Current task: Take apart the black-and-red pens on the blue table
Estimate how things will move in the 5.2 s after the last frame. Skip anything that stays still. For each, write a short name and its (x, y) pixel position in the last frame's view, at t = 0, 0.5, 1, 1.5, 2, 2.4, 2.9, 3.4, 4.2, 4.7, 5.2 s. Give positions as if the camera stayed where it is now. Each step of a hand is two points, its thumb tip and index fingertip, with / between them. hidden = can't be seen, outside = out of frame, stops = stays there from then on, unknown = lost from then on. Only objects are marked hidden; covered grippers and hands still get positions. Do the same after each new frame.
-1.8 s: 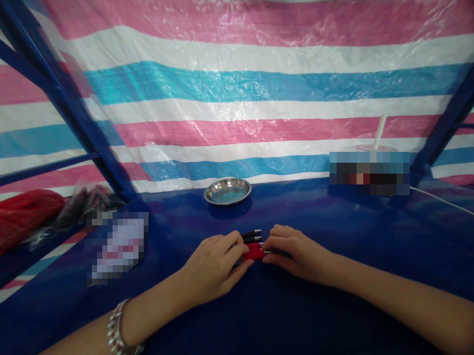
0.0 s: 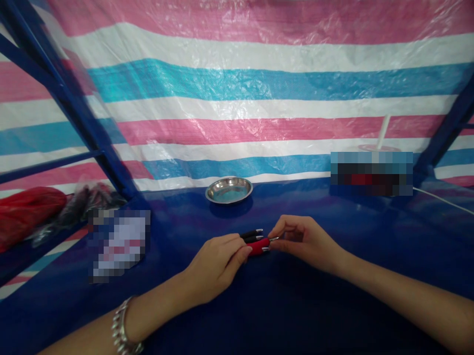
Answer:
red-grip pen: (258, 245) (256, 246) (256, 245) (259, 268) (259, 272) stops
left hand: (249, 249)/(247, 264) (244, 240)/(241, 272) (246, 248)/(243, 255) (252, 276)/(247, 267) (248, 253)/(244, 254) (249, 253)/(245, 252) (248, 249)/(246, 247) stops
right hand: (269, 247)/(271, 242) (282, 251)/(271, 258) (280, 231)/(281, 235) (277, 239)/(276, 237) (268, 256)/(265, 251) (269, 251)/(265, 252) (269, 243)/(267, 245) (270, 246)/(270, 243) (268, 243)/(267, 236) (269, 246)/(271, 242) (271, 247)/(271, 244)

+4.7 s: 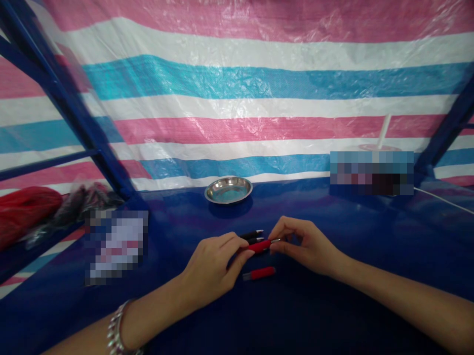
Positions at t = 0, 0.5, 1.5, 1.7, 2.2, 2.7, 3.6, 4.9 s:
red-grip pen: (258, 246) (257, 245) (257, 251) (256, 255) (256, 261) stops
right hand: (271, 248)/(272, 244) (272, 248)/(272, 246) (277, 238)/(272, 241) (278, 236)/(271, 241) (279, 240)/(275, 247) (280, 236)/(279, 237) (272, 251)/(272, 249) (274, 248)/(274, 248)

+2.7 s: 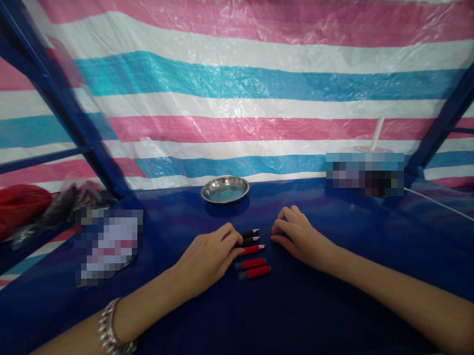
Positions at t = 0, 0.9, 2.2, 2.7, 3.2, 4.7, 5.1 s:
right hand: (276, 235)/(274, 236) (268, 250)/(268, 248) (269, 246)/(269, 247) (267, 247)/(267, 245) (267, 245)/(268, 247) (274, 236)/(268, 237) (274, 235)/(268, 239)

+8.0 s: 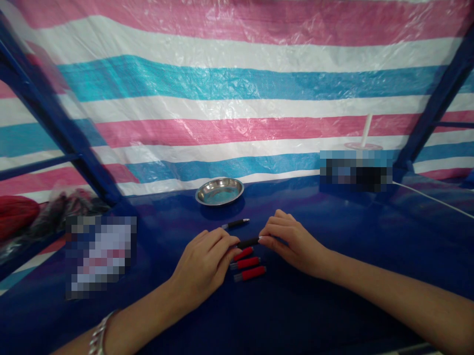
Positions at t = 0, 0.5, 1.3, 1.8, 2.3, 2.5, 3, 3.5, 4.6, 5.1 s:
black-grip pen: (248, 242) (248, 245) (246, 242) (245, 242) (236, 234) (237, 242) (239, 250) stops
black-grip pen: (237, 224) (237, 224) (237, 224) (237, 224) (237, 224) (237, 224) (237, 224) (235, 225) (249, 242) (248, 240)
left hand: (237, 248)/(240, 244) (238, 250)/(240, 249) (236, 247)/(240, 243) (236, 248)/(239, 244) (228, 240)/(229, 238) (228, 244)/(230, 243) (222, 233)/(226, 224) (224, 229)/(224, 228) (233, 245)/(234, 248) (233, 244)/(235, 246)

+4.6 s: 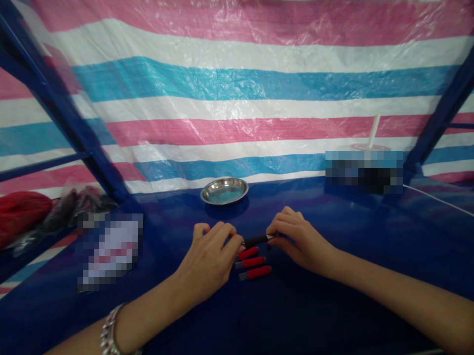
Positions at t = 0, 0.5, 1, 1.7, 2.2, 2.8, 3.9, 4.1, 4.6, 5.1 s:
red-grip pen: (256, 273) (256, 273) (256, 273) (256, 273) (256, 273) (256, 273) (256, 273) (256, 273) (254, 265) (254, 250)
black-grip pen: (256, 241) (254, 239) (254, 238) (255, 239) (255, 239) (253, 239) (250, 239) stops
left hand: (239, 243)/(240, 246) (239, 242)/(240, 244) (239, 242)/(241, 243) (239, 243)/(242, 245) (239, 242)/(242, 243) (235, 240)/(240, 246) (253, 286)/(255, 270) (253, 289)/(253, 273) (249, 272)/(243, 271) (248, 258)/(243, 259)
right hand: (269, 241)/(270, 243) (269, 236)/(271, 242) (269, 238)/(268, 240) (271, 237)/(269, 239) (272, 237)/(269, 240) (273, 239)/(267, 241) (273, 253)/(268, 254) (274, 255)/(267, 254) (274, 255)/(269, 252) (269, 248)/(267, 244)

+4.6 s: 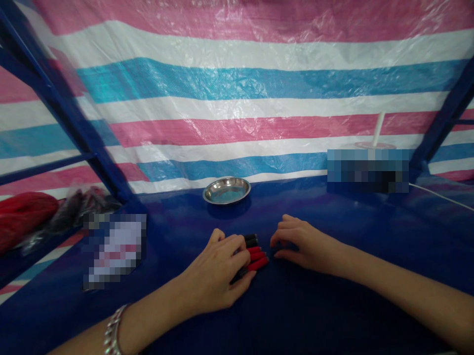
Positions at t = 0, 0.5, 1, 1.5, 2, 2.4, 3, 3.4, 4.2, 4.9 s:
red-grip pen: (258, 264) (257, 249) (257, 246) (257, 245) (257, 244) (257, 243) (258, 245) (257, 245) (262, 256) (259, 266)
left hand: (252, 272)/(247, 271) (251, 258)/(247, 259) (252, 252)/(249, 252) (250, 250)/(247, 251) (249, 249)/(246, 248) (250, 250)/(247, 249) (252, 250)/(246, 251) (251, 250)/(247, 249) (255, 264)/(249, 263) (249, 255)/(246, 258)
right hand: (278, 255)/(273, 251) (272, 248)/(271, 244) (272, 246)/(269, 242) (274, 246)/(267, 242) (272, 243)/(268, 243) (273, 243)/(270, 238) (271, 244)/(268, 237) (270, 248)/(268, 238) (275, 245)/(274, 243) (273, 250)/(270, 245)

